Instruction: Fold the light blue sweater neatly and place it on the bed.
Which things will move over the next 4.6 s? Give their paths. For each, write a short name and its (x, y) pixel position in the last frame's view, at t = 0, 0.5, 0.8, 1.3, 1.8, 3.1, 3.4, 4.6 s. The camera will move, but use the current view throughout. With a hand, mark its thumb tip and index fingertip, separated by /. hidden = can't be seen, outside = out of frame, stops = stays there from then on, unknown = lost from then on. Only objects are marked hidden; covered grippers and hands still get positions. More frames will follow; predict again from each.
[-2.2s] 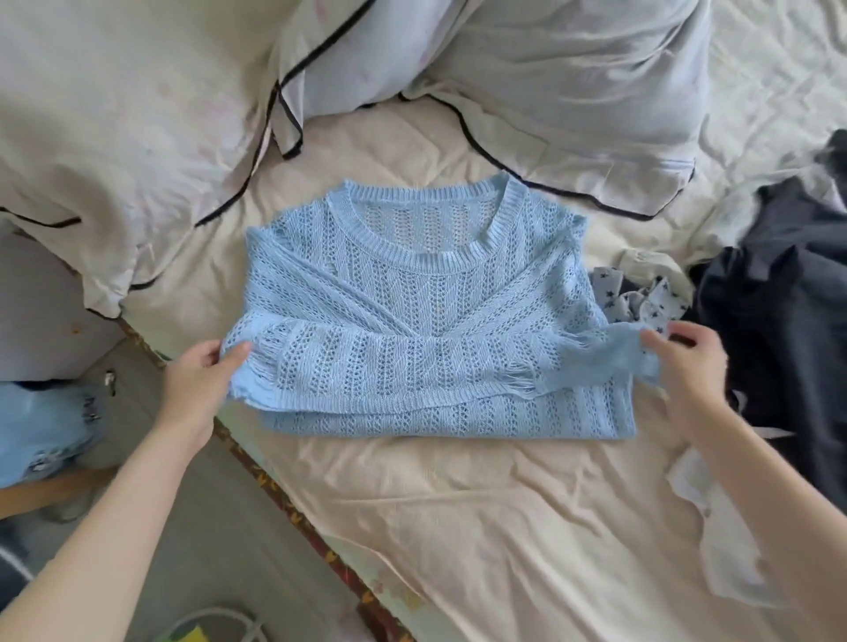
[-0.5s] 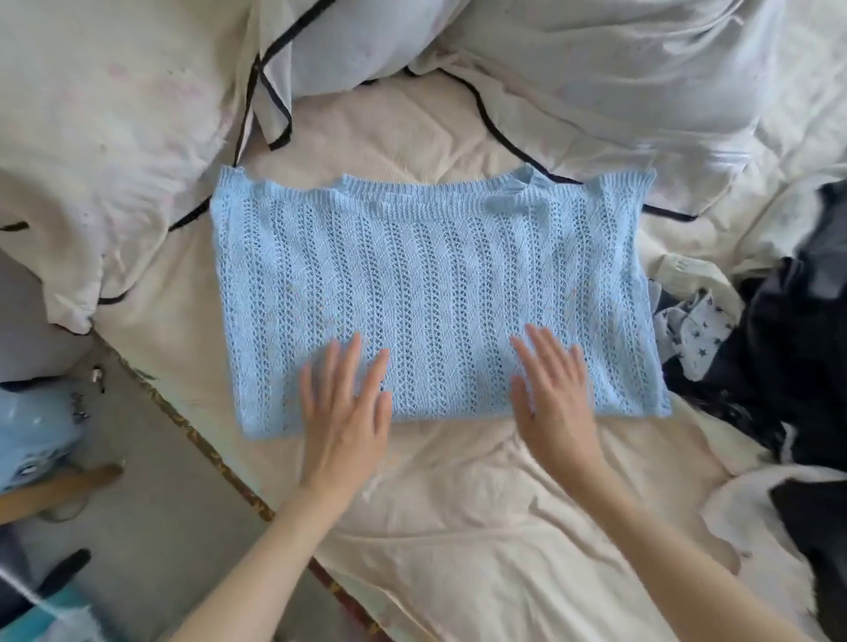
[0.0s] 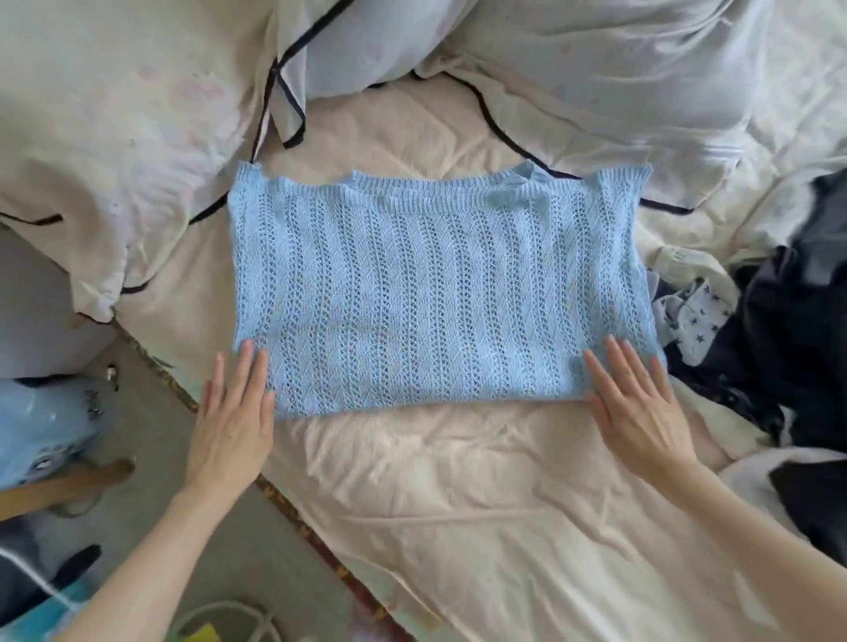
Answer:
light blue knit sweater: (443, 294) (449, 295) (452, 297) (565, 294) (547, 276) (518, 456) (516, 504) (494, 416)
left hand: (275, 391)/(262, 359) (268, 369)/(238, 334) (257, 366)/(235, 324) (533, 258)/(540, 207) (505, 403)/(519, 345) (444, 527)/(441, 517) (425, 539)/(397, 508) (433, 370)/(412, 374)
right hand: (585, 381)/(589, 361) (458, 403)/(457, 355) (454, 407)/(453, 360) (607, 335)/(582, 332) (612, 329)/(608, 337) (620, 551)/(630, 561) (639, 580)/(652, 549) (573, 375)/(592, 383)

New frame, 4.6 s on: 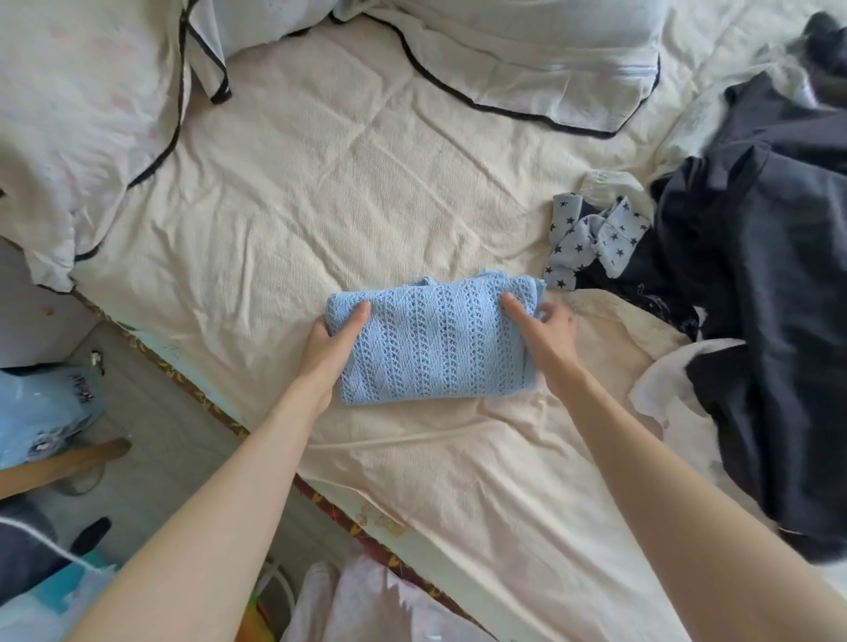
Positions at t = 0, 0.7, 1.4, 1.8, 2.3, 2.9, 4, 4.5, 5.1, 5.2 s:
light blue knit sweater: (434, 340) (417, 398) outside outside outside outside outside outside outside outside
left hand: (368, 299)/(357, 310) (342, 360)/(334, 349) outside outside outside unknown
right hand: (501, 294)/(528, 305) (501, 411)/(497, 399) outside outside outside unknown

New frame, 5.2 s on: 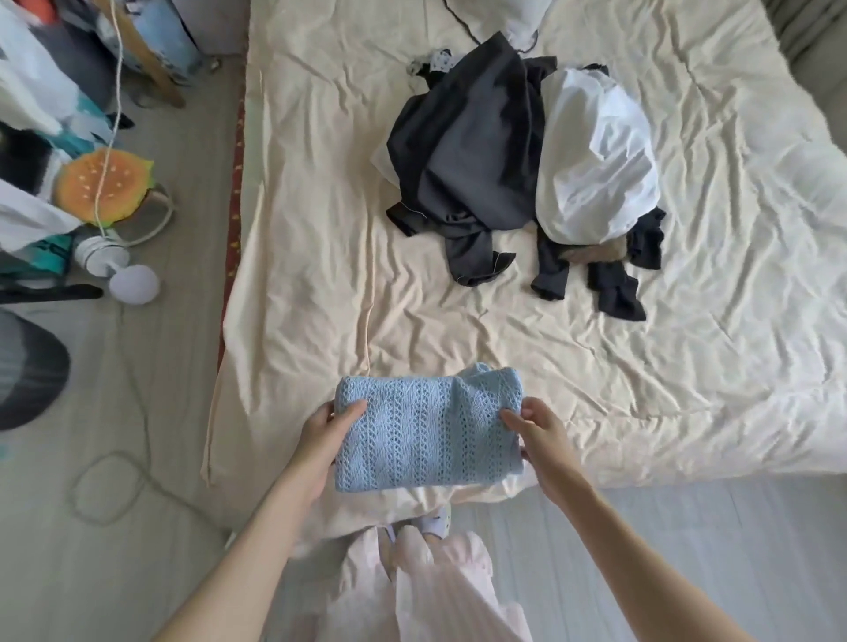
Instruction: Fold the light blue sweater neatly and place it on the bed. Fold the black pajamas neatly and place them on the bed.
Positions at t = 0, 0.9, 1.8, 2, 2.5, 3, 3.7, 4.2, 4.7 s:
light blue knit sweater: (427, 429) (425, 401) (430, 394) stops
left hand: (365, 400)/(365, 401) (406, 425)/(401, 375) outside outside outside outside outside outside (367, 18)/(395, 18)
right hand: (503, 412)/(503, 413) (445, 412)/(448, 375) (42, 440)/(49, 362) outside outside outside outside (327, 20)/(362, 22) (450, 119)/(462, 134)

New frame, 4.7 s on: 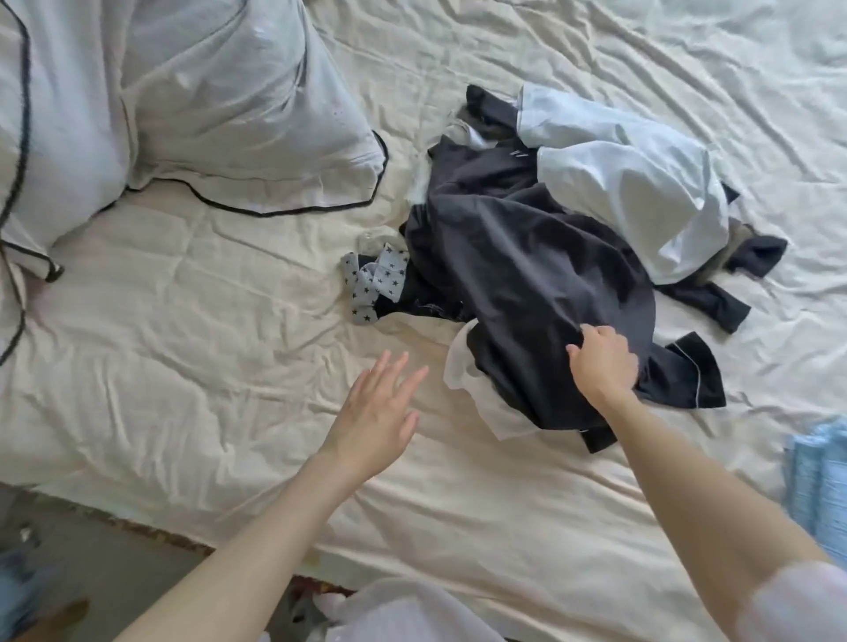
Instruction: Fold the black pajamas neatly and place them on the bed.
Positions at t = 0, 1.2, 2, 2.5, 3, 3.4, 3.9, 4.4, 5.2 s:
black pajama shirt with white piping: (556, 298) (237, 453) (141, 430) (136, 403) (119, 538) (168, 481) (157, 495) (94, 427) outside
left hand: (418, 399)/(424, 353) outside outside outside outside outside outside unknown
right hand: (577, 341)/(588, 332) (200, 545)/(233, 485) unknown

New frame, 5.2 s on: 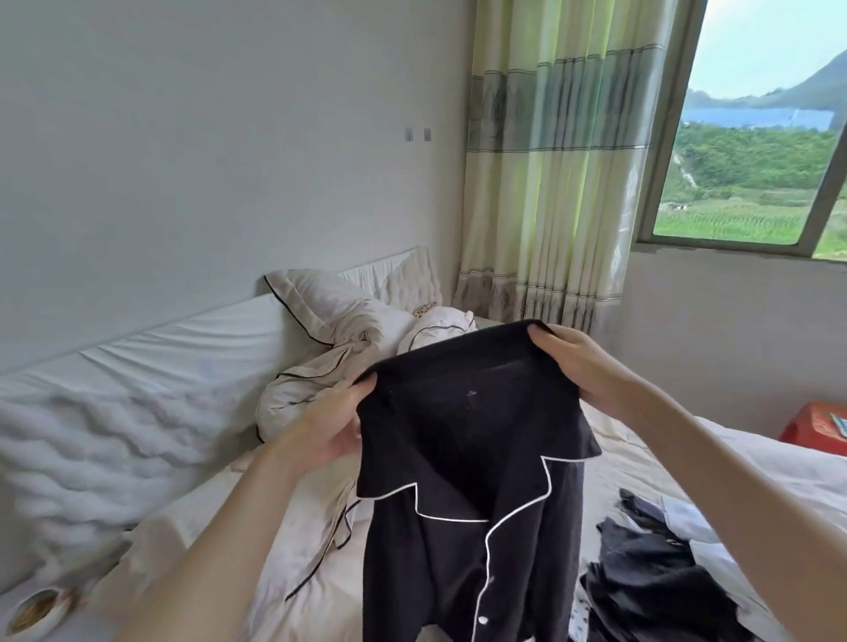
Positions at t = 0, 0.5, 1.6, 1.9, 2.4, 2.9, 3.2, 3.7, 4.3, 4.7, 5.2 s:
black pajama shirt with white piping: (476, 516) (460, 536) (457, 544) (444, 548) (441, 491) (466, 518) outside outside outside (388, 627) outside
left hand: (380, 377)/(397, 371) (381, 402)/(398, 379) (396, 415)/(411, 398) (381, 367)/(385, 365) (363, 275)/(360, 278) (354, 286)/(331, 280) (342, 495)/(346, 504) outside (327, 461)/(322, 452) (351, 482)/(344, 481) (360, 528)/(352, 514)
right hand: (523, 326)/(509, 345) (519, 365)/(501, 371) (512, 355)/(504, 359) (502, 387)/(518, 413) (523, 278)/(533, 314) (516, 297)/(532, 312) (512, 447)/(541, 486) (712, 638)/outside (460, 432)/(477, 443) (423, 475)/(436, 486) (427, 514)/(435, 517)

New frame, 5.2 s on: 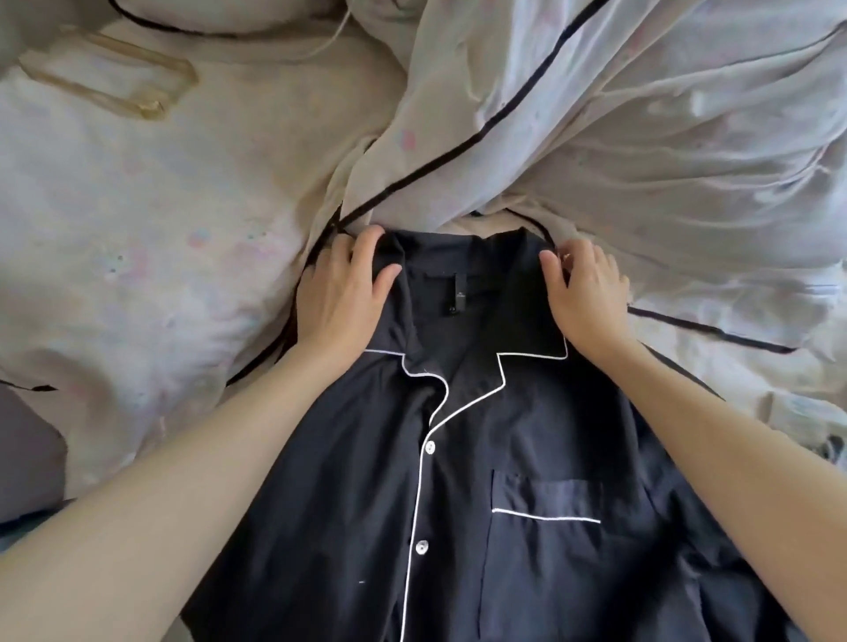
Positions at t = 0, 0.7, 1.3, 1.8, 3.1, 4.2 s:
black pajama shirt with white piping: (450, 496) (463, 571) (466, 608) outside outside outside
left hand: (388, 263)/(368, 228) outside outside outside outside (206, 548)/(201, 498)
right hand: (550, 250)/(561, 253) outside outside outside outside (395, 631)/(414, 563)

